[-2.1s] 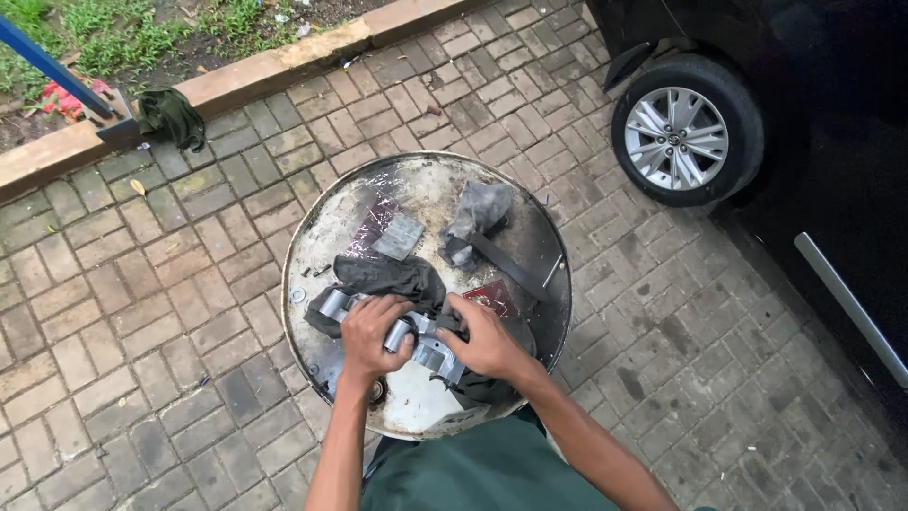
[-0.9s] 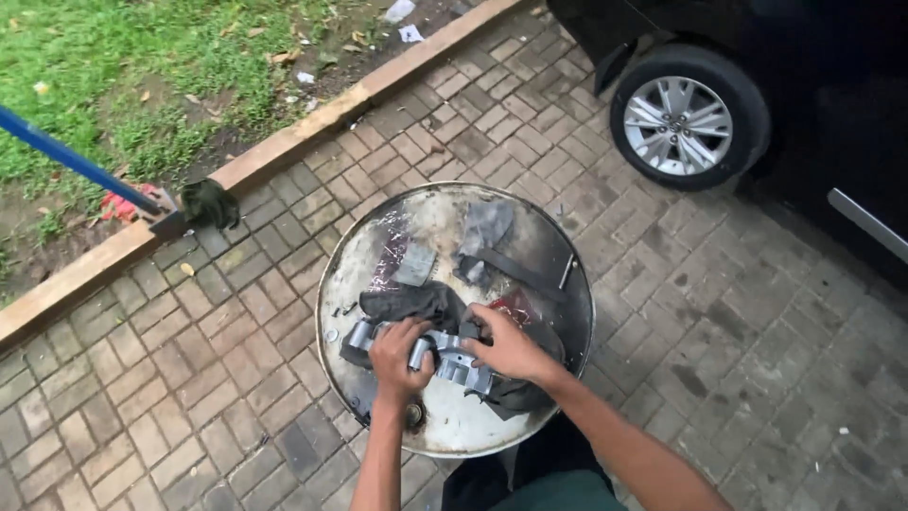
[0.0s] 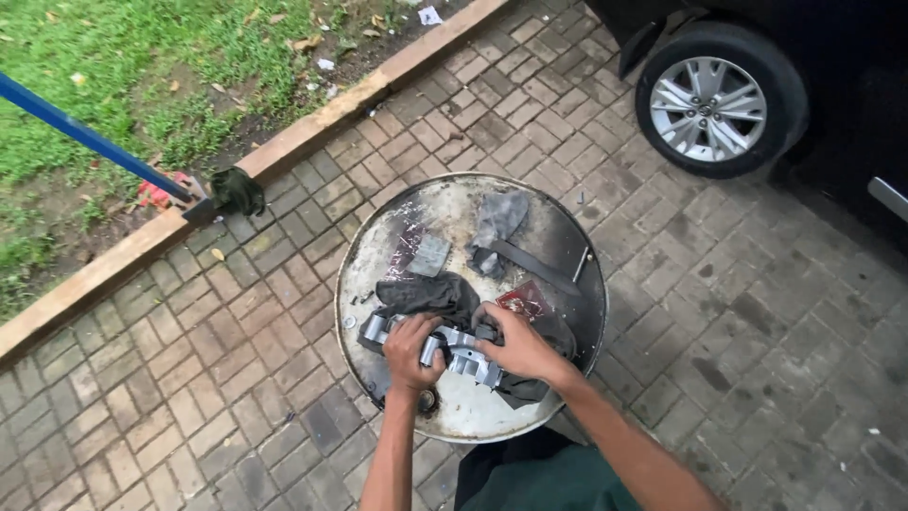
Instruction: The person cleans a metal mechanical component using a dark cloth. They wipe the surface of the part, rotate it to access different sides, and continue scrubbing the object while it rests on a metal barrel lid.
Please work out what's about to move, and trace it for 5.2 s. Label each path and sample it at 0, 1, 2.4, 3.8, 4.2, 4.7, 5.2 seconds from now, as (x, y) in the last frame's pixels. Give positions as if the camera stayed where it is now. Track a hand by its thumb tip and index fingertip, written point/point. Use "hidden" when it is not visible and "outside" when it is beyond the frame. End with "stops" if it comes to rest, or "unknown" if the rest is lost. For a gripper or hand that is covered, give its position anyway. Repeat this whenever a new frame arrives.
small dark gray scrubbing cloth: (487, 331) (483, 310) (490, 312) (488, 325) (489, 323) (477, 321) (505, 328)
right hand: (477, 341)/(473, 318) (472, 336)/(470, 316) (484, 333)/(477, 308) (475, 350)/(468, 312) (475, 351)/(466, 312) (467, 343)/(463, 318) (498, 342)/(497, 330)

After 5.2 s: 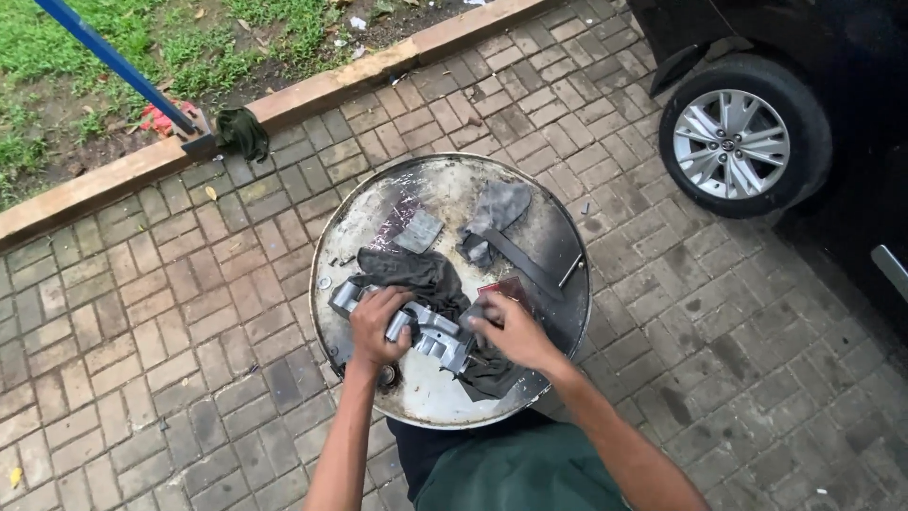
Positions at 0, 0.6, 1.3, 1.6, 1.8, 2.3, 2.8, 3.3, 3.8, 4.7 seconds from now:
small dark gray scrubbing cloth: (477, 315) (472, 311) (463, 318) (467, 321) (468, 322) (456, 306) (458, 318) (454, 319) (444, 317) (475, 311)
right hand: (466, 328)/(468, 315) (461, 308)/(464, 311) (452, 328)/(453, 323) (461, 331)/(461, 319) (462, 338)/(456, 326) (449, 309)/(456, 321) (458, 322)/(469, 334) (451, 326)/(465, 333) (433, 317)/(452, 333) (462, 320)/(464, 314)

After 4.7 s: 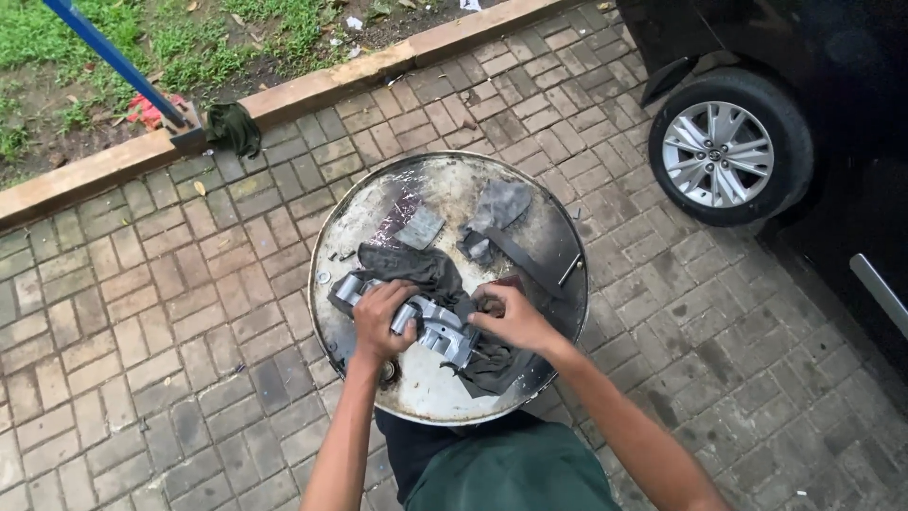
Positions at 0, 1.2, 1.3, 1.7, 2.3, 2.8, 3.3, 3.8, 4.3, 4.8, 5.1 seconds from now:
small dark gray scrubbing cloth: (482, 305) (455, 300) (462, 306) (467, 309) (464, 301) (460, 303) (458, 314) (457, 310) (447, 302) stops
right hand: (470, 314)/(471, 308) (445, 302)/(457, 310) (451, 311)/(463, 316) (457, 314)/(470, 314) (455, 312)/(464, 310) (453, 314)/(460, 310) (454, 323)/(461, 319) (448, 321)/(454, 304) (442, 308)/(450, 290) (441, 308)/(455, 313) (444, 311)/(462, 317)

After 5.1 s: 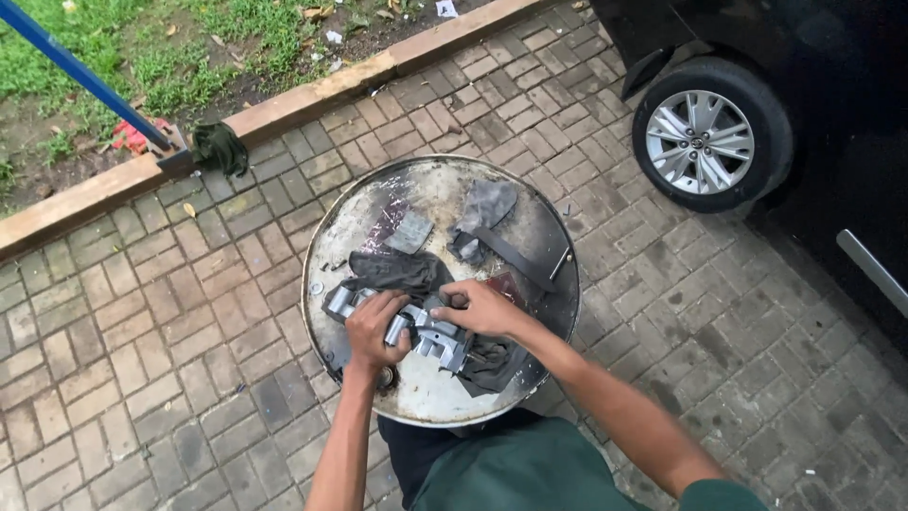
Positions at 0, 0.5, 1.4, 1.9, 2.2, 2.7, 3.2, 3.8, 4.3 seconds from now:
right hand: (434, 311)/(452, 316) (441, 321)/(441, 311) (439, 314)/(440, 314) (454, 306)/(447, 321) (444, 304)/(451, 332) (432, 306)/(439, 327) (418, 303)/(426, 324) (417, 299)/(431, 319) (409, 299)/(431, 321)

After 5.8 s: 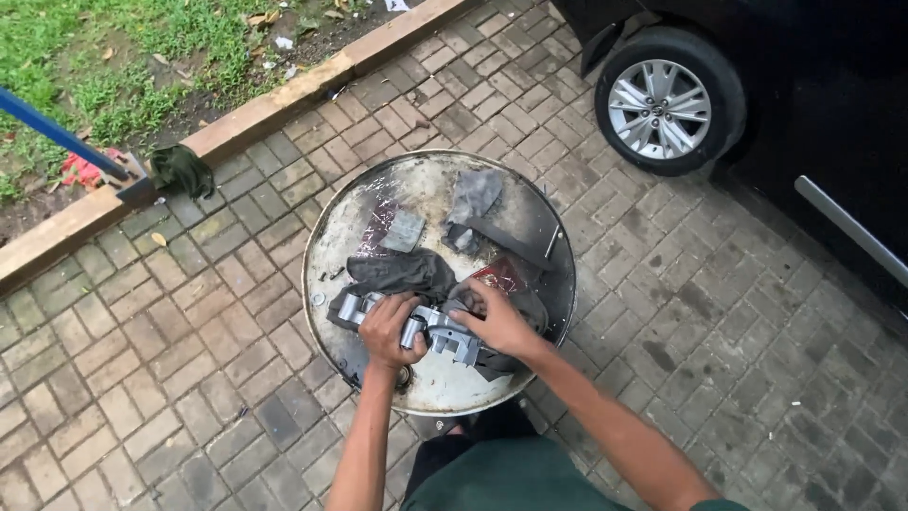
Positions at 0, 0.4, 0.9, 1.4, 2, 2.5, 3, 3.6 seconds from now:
small dark gray scrubbing cloth: (463, 299) (460, 308) (469, 298) (457, 303) (458, 310) (465, 313) (497, 300) (482, 315)
right hand: (449, 313)/(449, 293) (448, 314)/(451, 299) (452, 309)/(455, 302) (441, 309)/(455, 317) (448, 319)/(451, 321) (458, 325)/(450, 312) (483, 304)/(480, 296) (466, 315)/(468, 310)

